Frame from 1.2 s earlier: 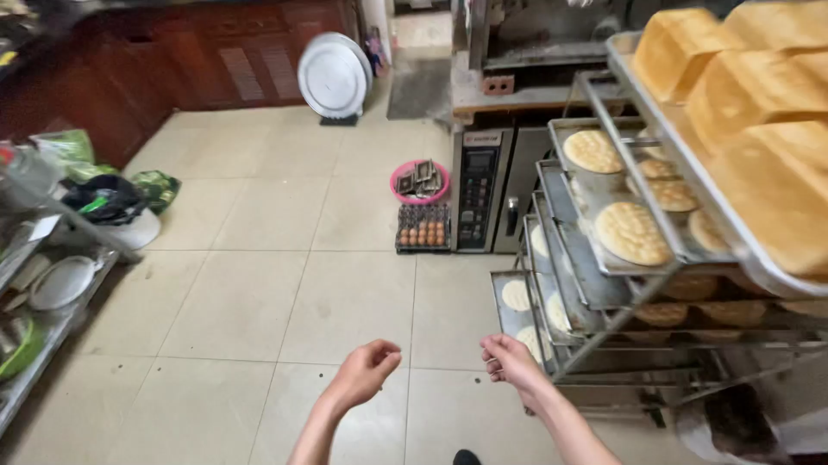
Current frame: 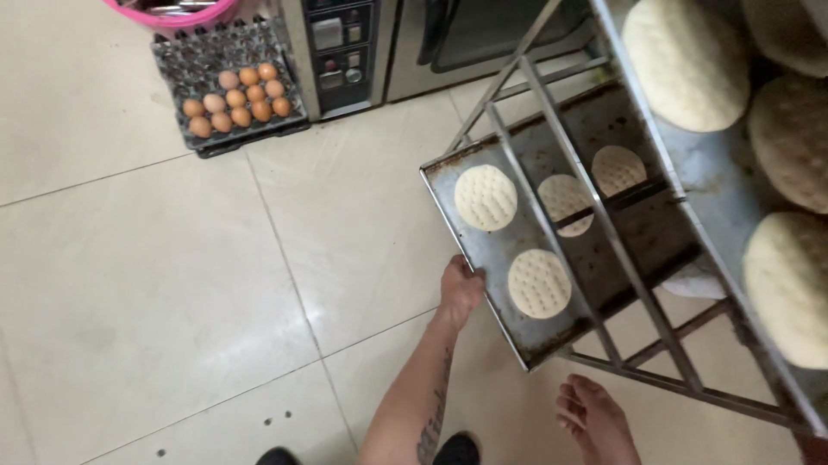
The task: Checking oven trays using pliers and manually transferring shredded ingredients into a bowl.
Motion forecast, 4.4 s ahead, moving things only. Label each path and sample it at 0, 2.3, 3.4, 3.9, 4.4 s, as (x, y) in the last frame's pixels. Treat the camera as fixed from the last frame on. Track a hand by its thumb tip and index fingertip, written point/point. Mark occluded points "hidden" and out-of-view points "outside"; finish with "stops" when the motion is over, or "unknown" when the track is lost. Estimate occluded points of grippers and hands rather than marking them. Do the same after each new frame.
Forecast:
baking tray with four dough rounds: (563, 230) (598, 9) outside outside outside
left hand: (479, 275)/(478, 268) (553, 59)/(541, 64) outside outside outside
right hand: (581, 379)/(571, 382) (687, 73)/(664, 77) outside outside outside

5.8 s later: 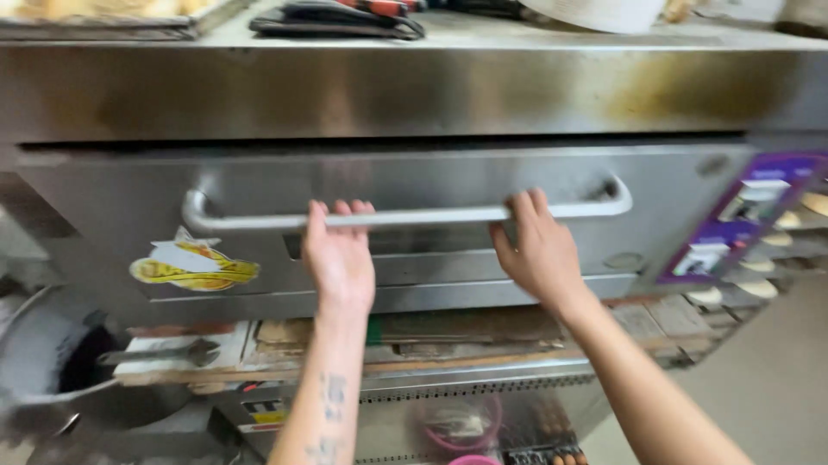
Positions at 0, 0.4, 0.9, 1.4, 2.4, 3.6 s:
steel oven door with bar handle: (401, 232) (405, 260) (409, 241) (407, 221) (396, 212) (439, 257)
red and black long-nose pliers: (369, 6) (369, 6) (369, 6) (369, 6) (621, 145) outside
dark grey pot holder: (334, 18) (334, 18) (334, 18) (334, 18) outside (369, 255)
left hand: (308, 203)/(324, 208) (309, 296)/(324, 309) (309, 266)/(325, 274) (312, 189)/(324, 194) outside (355, 256)/(350, 232)
right hand: (494, 232)/(506, 209) (496, 321)/(513, 291) (491, 290)/(513, 261) (408, 15)/outside (650, 132)/(611, 184) outside

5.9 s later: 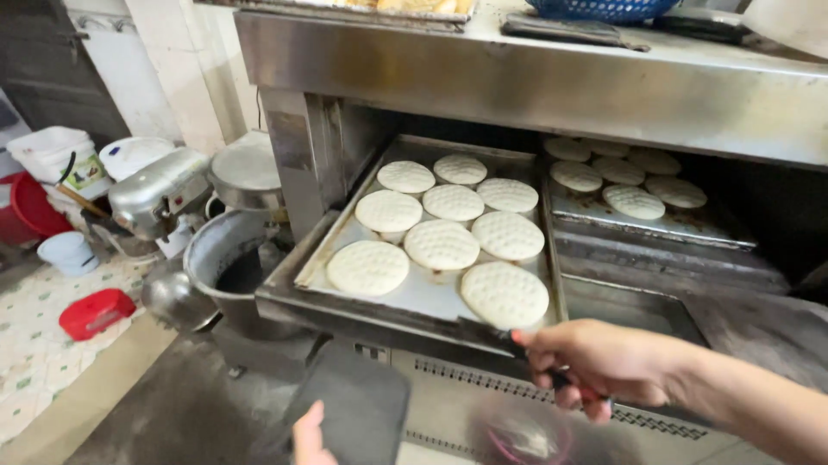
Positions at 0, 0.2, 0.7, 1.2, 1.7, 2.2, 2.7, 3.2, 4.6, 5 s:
red and black long-nose pliers: (530, 353) (540, 445) (659, 318) (617, 293) (714, 423) outside outside outside outside (481, 408)
dark grey pot holder: (349, 403) (399, 424) (434, 402) outside outside (315, 317) (301, 394) (525, 449) (170, 421) (136, 389)
baking tray with nine flatbreads: (440, 232) (463, 297) (480, 319) (432, 371) (408, 408) (541, 399) (548, 390) (606, 401) (503, 403) (406, 283)
left hand: (331, 401)/(344, 402) (363, 414)/(384, 403) (431, 410)/(415, 419) outside outside (308, 321)/(311, 315) (282, 403)/(284, 393) outside/(521, 439) (168, 440)/(159, 436) (122, 418)/(125, 398)
right hand: (515, 341)/(548, 375) (528, 428)/outside (644, 303)/(678, 344) (594, 281)/(621, 296) (693, 405)/(751, 458) outside outside outside outside (481, 392)/(502, 427)

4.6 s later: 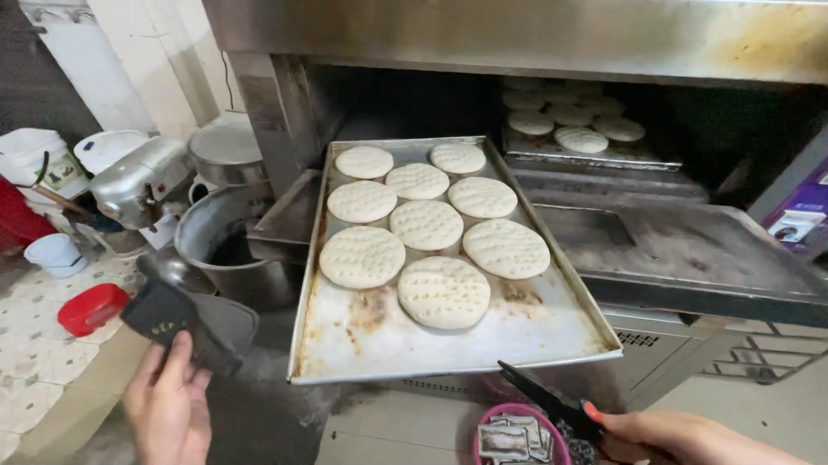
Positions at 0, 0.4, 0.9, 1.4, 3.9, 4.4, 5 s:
red and black long-nose pliers: (582, 417) (435, 280) (424, 176) (429, 148) (688, 219) (706, 360) outside
dark grey pot holder: (188, 323) (156, 298) (213, 273) (235, 266) hidden (539, 358) (672, 330)
baking tray with nine flatbreads: (433, 239) (398, 175) (414, 123) (418, 112) (427, 112) stops
baking tray with nine flatbreads: (580, 127) (580, 127) (580, 127) (580, 127) (604, 154) (606, 216) (583, 223)
left hand: (188, 336)/(180, 335) (149, 317)/(148, 306) (208, 286)/(213, 285) (232, 280)/(230, 268) unknown
right hand: (590, 410)/(639, 447) (435, 270)/(450, 289) (424, 173)/(433, 175) (428, 147)/(437, 149) (685, 208)/(710, 227) (692, 339)/(734, 401) outside

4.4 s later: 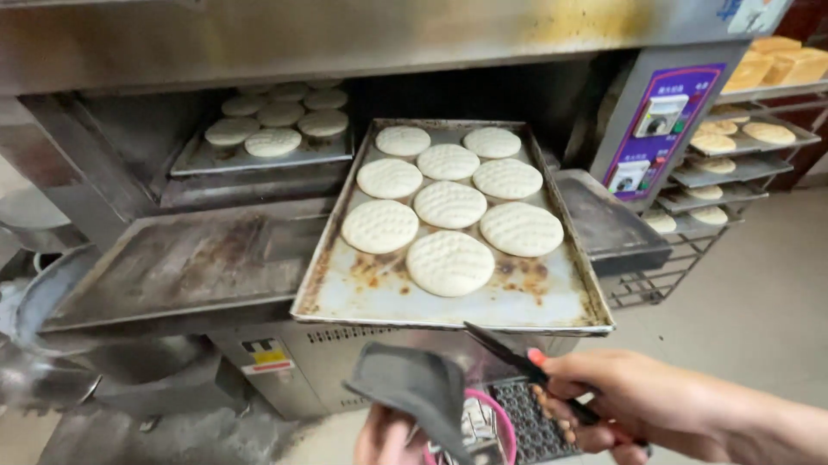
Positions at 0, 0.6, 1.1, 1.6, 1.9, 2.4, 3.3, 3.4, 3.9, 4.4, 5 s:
red and black long-nose pliers: (541, 375) (687, 240) (617, 217) (627, 241) (649, 302) (606, 359) (633, 202) (633, 205) (802, 304) outside (633, 322)
dark grey pot holder: (414, 387) (527, 329) (398, 413) (292, 409) (180, 340) (257, 404) (450, 338) (450, 335) (513, 409) (399, 344) (306, 427)
baking tray with nine flatbreads: (450, 217) (457, 223) (421, 258) (413, 258) (426, 250) (437, 251) (426, 250) (426, 252) (532, 293) (570, 317) (492, 224)
left hand: (409, 407)/(401, 380) (535, 335)/(515, 339) (405, 414)/(394, 408) (296, 414)/(296, 403) (187, 345)/(171, 345) (271, 432)/(247, 444) (460, 349)/(459, 352) (457, 345)/(449, 343) (519, 421)/(514, 407) (408, 362)/(412, 351) (301, 447)/(303, 429)
right hand: (525, 353)/(570, 416) (676, 223)/(726, 253) (602, 206)/(632, 218) (618, 238)/(655, 259) (650, 304)/(671, 321) (606, 363)/(639, 392) (619, 199)/(657, 207) (622, 203)/(656, 210) (801, 294)/outside outside (632, 313)/(664, 338)

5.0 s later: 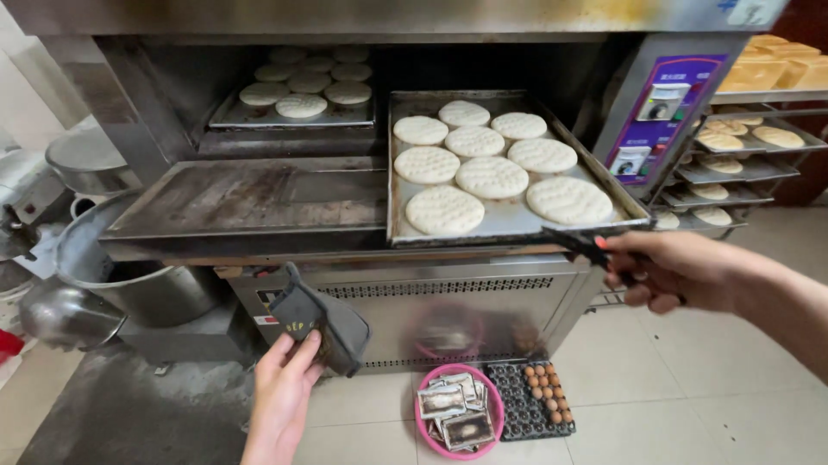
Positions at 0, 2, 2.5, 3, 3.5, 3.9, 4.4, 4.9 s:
steel oven door with bar handle: (343, 196) hidden (389, 122) (390, 111) (381, 111) stops
red and black long-nose pliers: (602, 252) (505, 121) (582, 119) (554, 72) (491, 18) outside outside outside
dark grey pot holder: (321, 323) hidden (325, 166) (320, 111) (190, 22) outside outside outside
baking tray with nine flatbreads: (492, 168) (434, 63) (434, 63) hidden hidden hidden hidden hidden
right hand: (601, 244)/(625, 264) (514, 119)/(524, 154) (598, 117)/(595, 160) (568, 80)/(582, 119) (503, 37)/(509, 75) outside outside (468, 32)/(466, 20)

